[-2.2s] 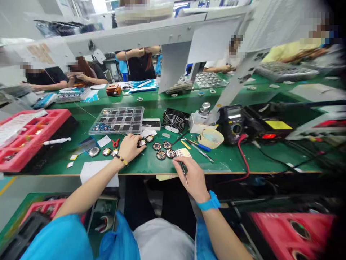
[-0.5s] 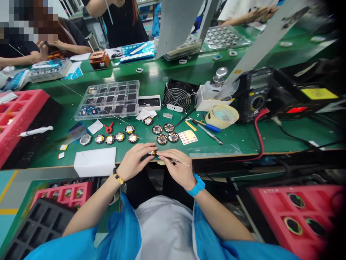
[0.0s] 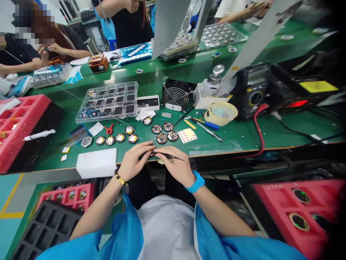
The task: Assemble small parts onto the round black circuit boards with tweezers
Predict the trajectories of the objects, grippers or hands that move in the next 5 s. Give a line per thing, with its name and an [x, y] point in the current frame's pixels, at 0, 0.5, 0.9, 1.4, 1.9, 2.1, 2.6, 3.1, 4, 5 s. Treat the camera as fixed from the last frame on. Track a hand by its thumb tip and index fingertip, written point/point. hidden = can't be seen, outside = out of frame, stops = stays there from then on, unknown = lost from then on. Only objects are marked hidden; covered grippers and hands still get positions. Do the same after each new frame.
metal tweezers: [170, 156] [161, 159] [160, 159] [161, 161] [161, 160] [161, 160] [157, 150] [168, 158] [169, 165] [159, 167]
round black circuit board: [152, 153] [150, 151] [148, 150] [149, 152] [149, 151] [148, 151] [150, 139] stops
round black circuit board: [148, 121] [148, 121] [148, 121] [148, 121] [148, 121] [148, 121] [148, 121] [146, 120] [141, 154] [141, 154]
small silver battery with yellow tape: [150, 150] [147, 148] [143, 143] [97, 126] hidden hidden hidden hidden hidden hidden
small silver battery with yellow tape: [148, 120] [148, 120] [148, 120] [148, 120] [148, 120] [148, 120] [148, 120] [146, 130] [141, 153] [141, 154]
left hand: [150, 153]/[156, 148] [147, 146]/[147, 143] [142, 142]/[140, 139] [96, 124]/[95, 122] [90, 85]/[88, 85] [90, 88]/[87, 87] [93, 123]/[94, 119] [149, 122]/[150, 118] [142, 159]/[143, 153] [143, 158]/[144, 152]
right hand: [158, 154]/[154, 152] [154, 157]/[150, 154] [155, 157]/[150, 154] [156, 157]/[151, 154] [158, 155]/[151, 153] [157, 156]/[151, 153] [154, 147]/[149, 143] [164, 152]/[158, 144] [161, 163]/[155, 157] [149, 164]/[143, 161]

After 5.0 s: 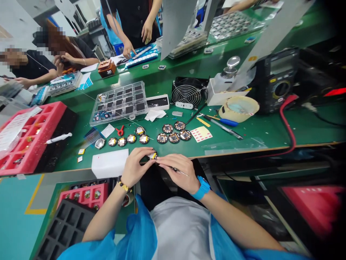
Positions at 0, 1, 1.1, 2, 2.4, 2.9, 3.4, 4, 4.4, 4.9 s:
metal tweezers: [173, 168] [172, 172] [173, 171] [166, 165] [165, 165] [161, 160] [161, 159] [160, 160] [160, 159] [172, 161]
round black circuit board: [153, 155] [154, 154] [154, 155] [152, 155] [149, 155] [152, 154] [152, 155] [152, 155] [152, 156] [163, 157]
small silver battery with yellow tape: [153, 155] [154, 153] [154, 153] [148, 151] [145, 150] [148, 151] [119, 138] hidden hidden hidden
left hand: [155, 159]/[156, 153] [153, 157]/[154, 151] [151, 155]/[154, 151] [145, 149]/[146, 148] [141, 146]/[142, 147] [146, 146]/[147, 149] [117, 137]/[119, 138] [99, 92]/[97, 93] [96, 104]/[96, 102] [144, 146]/[142, 143]
right hand: [162, 165]/[156, 162] [160, 164]/[156, 162] [161, 165]/[157, 163] [159, 164]/[154, 157] [159, 162]/[153, 156] [152, 159]/[152, 153] [153, 159]/[153, 155] [154, 158]/[153, 155] [153, 159]/[152, 156] [164, 162]/[163, 155]

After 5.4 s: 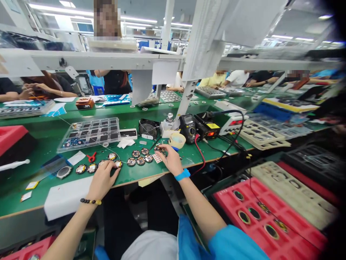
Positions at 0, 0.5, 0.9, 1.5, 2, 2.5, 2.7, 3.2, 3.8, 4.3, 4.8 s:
metal tweezers: [162, 151] [164, 150] [166, 149] [168, 148] [152, 167] [146, 170] [145, 172] [140, 176] [142, 177] [138, 178] [138, 180]
round black circuit board: [118, 164] [120, 167] [122, 168] [125, 170] [127, 175] stops
small silver battery with yellow tape: [118, 163] [120, 166] [122, 167] [125, 169] [127, 174] [128, 173] [128, 173] [128, 172] [126, 173] [98, 160] [68, 145]
right hand: [157, 152]/[159, 147] [159, 146]/[158, 146] [162, 147]/[160, 145] [163, 145]/[161, 141] [144, 167]/[140, 166] [138, 172]/[135, 173] [137, 174]/[133, 175] [136, 176]/[131, 176] stops

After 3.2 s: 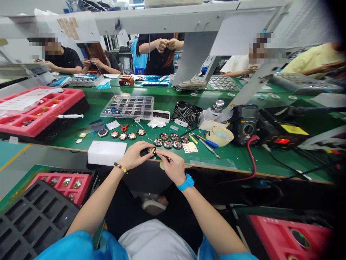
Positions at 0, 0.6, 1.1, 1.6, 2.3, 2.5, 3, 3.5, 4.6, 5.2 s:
metal tweezers: [165, 157] [166, 158] [162, 158] [161, 160] [160, 160] [162, 159] [193, 162] [210, 175] [184, 168] [184, 167]
round black circuit board: [152, 151] [152, 151] [152, 150] [153, 151] [152, 151] [153, 151] [184, 153] [190, 152] stops
round black circuit board: [141, 132] [141, 132] [141, 132] [141, 132] [141, 132] [141, 132] [140, 132] [142, 140] [167, 155] [166, 153]
small silver battery with yellow tape: [153, 150] [151, 150] [129, 130] [109, 111] hidden hidden hidden hidden hidden hidden
small silver battery with yellow tape: [141, 131] [141, 131] [141, 131] [141, 131] [141, 131] [141, 131] [140, 131] [141, 139] [166, 155] [166, 152]
left hand: [153, 154]/[154, 148] [152, 155]/[151, 150] [148, 147]/[146, 147] [112, 110]/[110, 111] [117, 95]/[116, 95] [116, 103]/[114, 107] [141, 137]/[138, 133] [144, 143]/[141, 137] [167, 160]/[169, 151] [166, 157]/[167, 150]
right hand: [160, 155]/[155, 153] [161, 153]/[155, 149] [158, 154]/[154, 151] [160, 155]/[154, 152] [158, 154]/[153, 151] [157, 154]/[154, 152] [186, 159]/[187, 153] [206, 168]/[206, 159] [177, 164]/[172, 160] [174, 162]/[170, 157]

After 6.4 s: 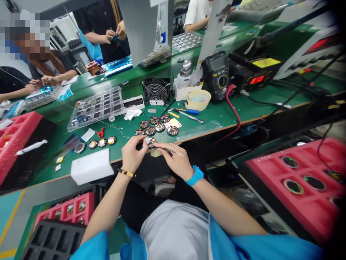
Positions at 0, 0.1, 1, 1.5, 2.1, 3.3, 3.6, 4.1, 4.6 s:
metal tweezers: [168, 150] [168, 150] [160, 148] [159, 147] [159, 148] [176, 154] [160, 152] [157, 148] [161, 149]
round black circuit board: [151, 143] [151, 143] [150, 143] [150, 144] [150, 145] [158, 136] stops
round black circuit board: [111, 141] [111, 141] [111, 141] [111, 141] [111, 141] [140, 148] [141, 149] [142, 149] [143, 147]
small silver battery with yellow tape: [148, 140] [148, 141] [144, 139] [92, 131] hidden hidden hidden hidden hidden
small silver battery with yellow tape: [111, 140] [111, 140] [111, 140] [111, 140] [111, 140] [140, 147] stops
left hand: [145, 142]/[148, 138] [145, 141]/[147, 138] [142, 138]/[140, 134] [94, 132]/[90, 129] [84, 99]/[81, 99] [143, 153]/[140, 142] [144, 153]/[141, 142] [144, 152]/[145, 144] [144, 151]/[145, 143]
right hand: [159, 149]/[153, 146] [159, 149]/[153, 146] [149, 147]/[149, 139] [151, 148]/[150, 141] [152, 148]/[151, 141] [164, 151]/[161, 144] [151, 152]/[146, 151] [148, 149]/[145, 151] [152, 149]/[148, 149]

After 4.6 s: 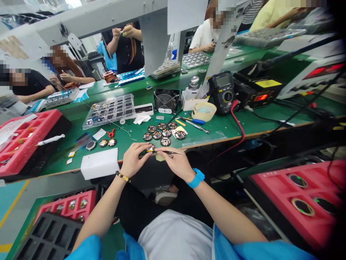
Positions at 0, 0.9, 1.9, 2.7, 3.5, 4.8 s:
metal tweezers: [168, 152] [167, 156] [167, 155] [170, 154] [160, 153] [160, 156]
small silver battery with yellow tape: [150, 149] [149, 145] hidden hidden [138, 138] hidden
left hand: [151, 153]/[153, 146] [150, 150]/[151, 143] [149, 148]/[150, 143] [147, 143]/[146, 142] [138, 139]/[133, 139] [92, 122]/[95, 118]
right hand: [160, 151]/[155, 151] [158, 151]/[153, 150] [159, 152]/[154, 149] [162, 150]/[157, 146] [155, 149]/[150, 145] [154, 153]/[148, 149]

